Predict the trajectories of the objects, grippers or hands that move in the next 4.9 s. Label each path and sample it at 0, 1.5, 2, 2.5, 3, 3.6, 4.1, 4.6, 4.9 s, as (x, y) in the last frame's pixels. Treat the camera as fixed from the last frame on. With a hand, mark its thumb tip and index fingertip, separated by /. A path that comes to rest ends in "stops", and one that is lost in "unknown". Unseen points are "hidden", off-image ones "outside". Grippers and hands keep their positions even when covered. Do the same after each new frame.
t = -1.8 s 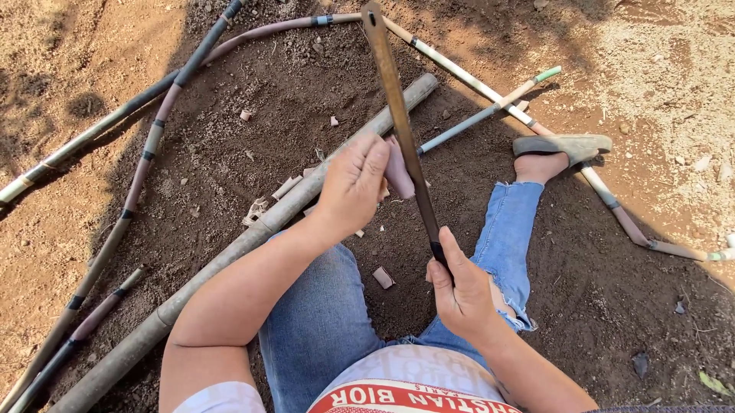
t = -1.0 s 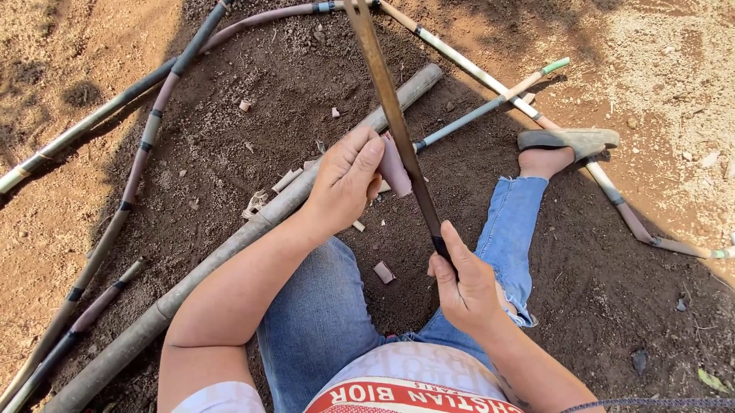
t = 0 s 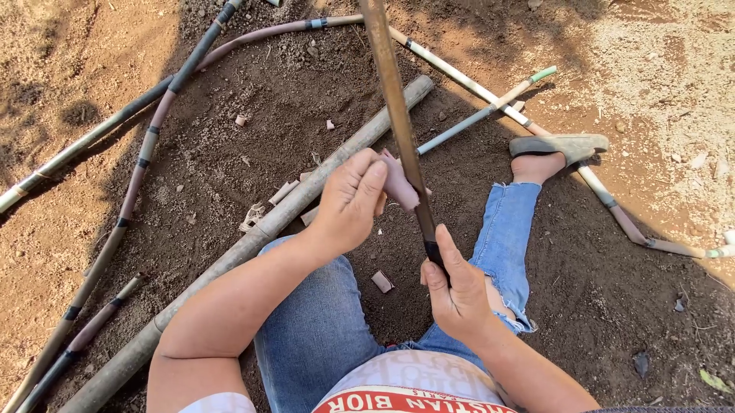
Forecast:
rusty saw blade with black taped handle: (404, 135) (399, 149) (389, 166) (380, 181) (371, 199) (373, 188) (373, 177) (396, 154) (372, 179)
short pink pipe piece: (399, 181) (390, 191) (367, 171) (345, 157) (320, 148) (340, 156) (355, 169) (388, 195) (351, 166)
left hand: (383, 163)/(398, 178) (377, 169)/(386, 193) (348, 151)/(356, 169) (318, 136)/(338, 156) (289, 124)/(314, 151) (315, 134)/(337, 154) (334, 145)/(349, 169) (375, 168)/(382, 193) (328, 142)/(343, 163)
right hand: (427, 268)/(438, 227) (421, 279)/(430, 235) (411, 290)/(424, 242) (409, 297)/(416, 252) (418, 300)/(416, 264) (412, 298)/(415, 259) (408, 291)/(411, 251) (415, 282)/(427, 238) (399, 295)/(406, 248)

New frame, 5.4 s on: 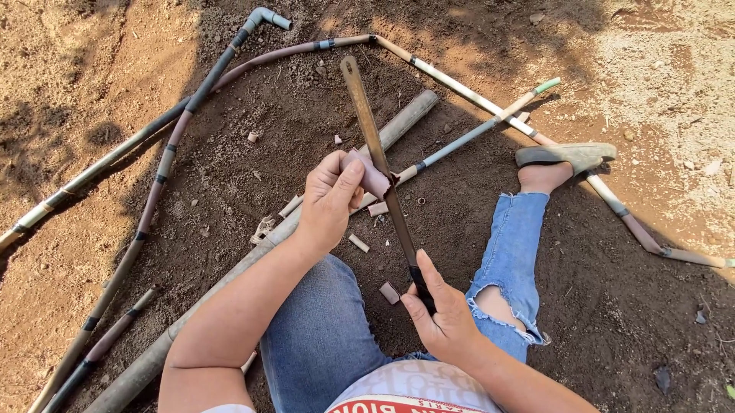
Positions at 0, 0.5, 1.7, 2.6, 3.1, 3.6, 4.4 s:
rusty saw blade with black taped handle: (387, 184) (385, 189) (369, 196) (359, 173) (378, 177) (375, 191) (375, 177)
short pink pipe piece: (367, 174) (365, 181) (346, 174) (355, 213) (372, 206) (355, 183) (358, 192)
left hand: (356, 164)/(360, 178) (360, 170)/(362, 184) (323, 154)/(346, 168) (341, 193)/(353, 217) (358, 182)/(374, 208) (331, 161)/(356, 175) (336, 167)/(357, 187)
right hand: (406, 301)/(417, 254) (405, 305)/(419, 256) (399, 311)/(408, 262) (387, 304)/(405, 249) (395, 306)/(412, 250) (396, 315)/(410, 257) (404, 300)/(412, 253)

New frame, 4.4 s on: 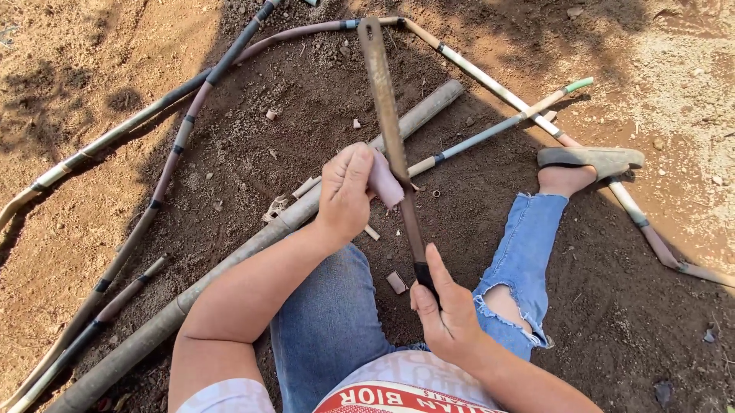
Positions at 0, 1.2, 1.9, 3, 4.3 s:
rusty saw blade with black taped handle: (399, 165) (399, 160) (440, 137) (421, 179) (372, 194)
short pink pipe piece: (384, 179) (391, 187) (426, 187) (397, 162) (353, 175)
left hand: (364, 152)/(383, 174) (371, 158)/(390, 183) (407, 185)/(419, 183) (386, 154)/(393, 154) (331, 144)/(345, 166)
right hand: (418, 292)/(431, 246) (420, 292)/(432, 246) (441, 270)/(426, 267) (440, 281)/(405, 263) (405, 320)/(389, 280)

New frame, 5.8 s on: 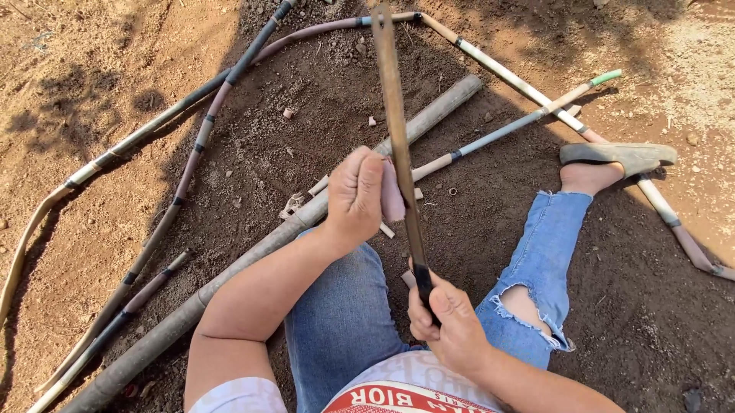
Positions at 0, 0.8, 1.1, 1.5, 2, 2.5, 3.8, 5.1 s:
rusty saw blade with black taped handle: (403, 168) (403, 169) (423, 160) (423, 157) (418, 164) (413, 189) (355, 177) (382, 165)
short pink pipe piece: (392, 192) (388, 183) (409, 208) (409, 210) (403, 205) (394, 195) (349, 166) (376, 196)
left hand: (377, 160)/(387, 178) (374, 150)/(381, 171) (406, 179)/(404, 196) (407, 180)/(407, 194) (399, 175)/(401, 193) (382, 166)/(392, 180) (330, 137)/(340, 156) (360, 165)/(363, 188)
right hand: (435, 290)/(408, 263) (437, 293)/(406, 269) (450, 277)/(421, 253) (451, 279)/(421, 253) (454, 290)/(422, 263) (454, 309)/(427, 283) (419, 306)/(397, 278) (442, 287)/(418, 262)

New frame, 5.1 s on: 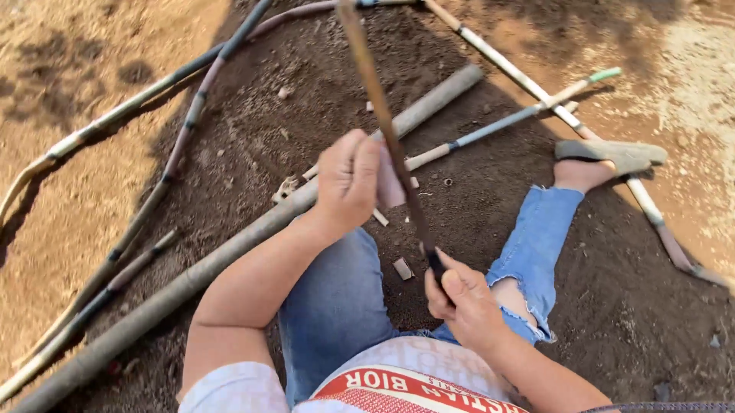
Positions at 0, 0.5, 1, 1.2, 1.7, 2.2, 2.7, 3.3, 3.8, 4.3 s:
rusty saw blade with black taped handle: (393, 147) (415, 161) (402, 162) (401, 158) (430, 147) (412, 184) (411, 187) (427, 141) (414, 170) (415, 178)
short pink pipe piece: (388, 177) (381, 158) (367, 152) (367, 154) (405, 148) (368, 143) (376, 166) (413, 204) (394, 186) (397, 191)
left hand: (373, 144)/(375, 169) (363, 123)/(377, 143) (346, 117)/(362, 145) (350, 117)/(363, 142) (389, 155)/(397, 139) (347, 133)/(358, 143) (356, 140)/(369, 158) (403, 181)/(409, 194) (383, 160)/(392, 178) (383, 160)/(388, 186)
right hand: (447, 275)/(423, 249) (453, 285)/(426, 259) (452, 273)/(429, 246) (440, 295)/(428, 250) (452, 284)/(469, 231) (448, 298)/(452, 255) (442, 307)/(446, 263) (442, 292)/(452, 243) (435, 304)/(443, 257) (426, 308)/(427, 265)

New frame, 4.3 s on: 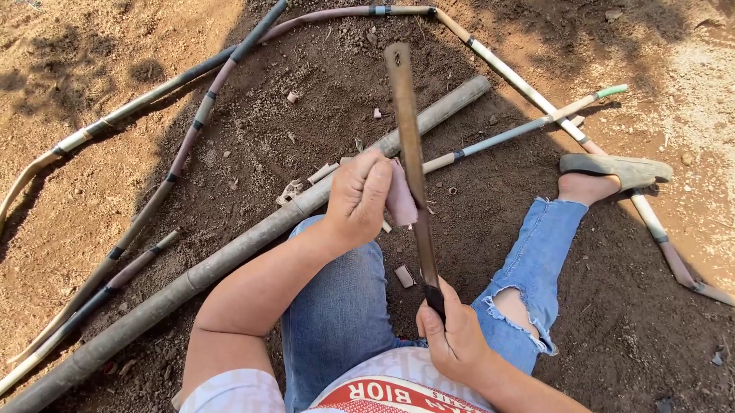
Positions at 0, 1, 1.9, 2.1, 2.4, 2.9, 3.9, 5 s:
rusty saw blade with black taped handle: (416, 184) (415, 182) (435, 172) (432, 170) (447, 146) (452, 142) (463, 148) (447, 152)
short pink pipe piece: (401, 195) (401, 188) (419, 217) (419, 211) (428, 228) (435, 213) (438, 202) (435, 183)
left hand: (388, 164)/(392, 190) (390, 158)/(398, 184) (414, 189)/(408, 211) (414, 180)/(411, 204) (429, 200)/(432, 210) (434, 211)/(434, 191) (444, 227)/(443, 174) (440, 206)/(436, 147)
right hand: (424, 313)/(426, 271) (420, 309)/(418, 268) (422, 301)/(417, 263) (424, 303)/(415, 267) (432, 289)/(422, 260) (447, 282)/(446, 248) (447, 279)/(455, 238) (468, 276)/(457, 238)

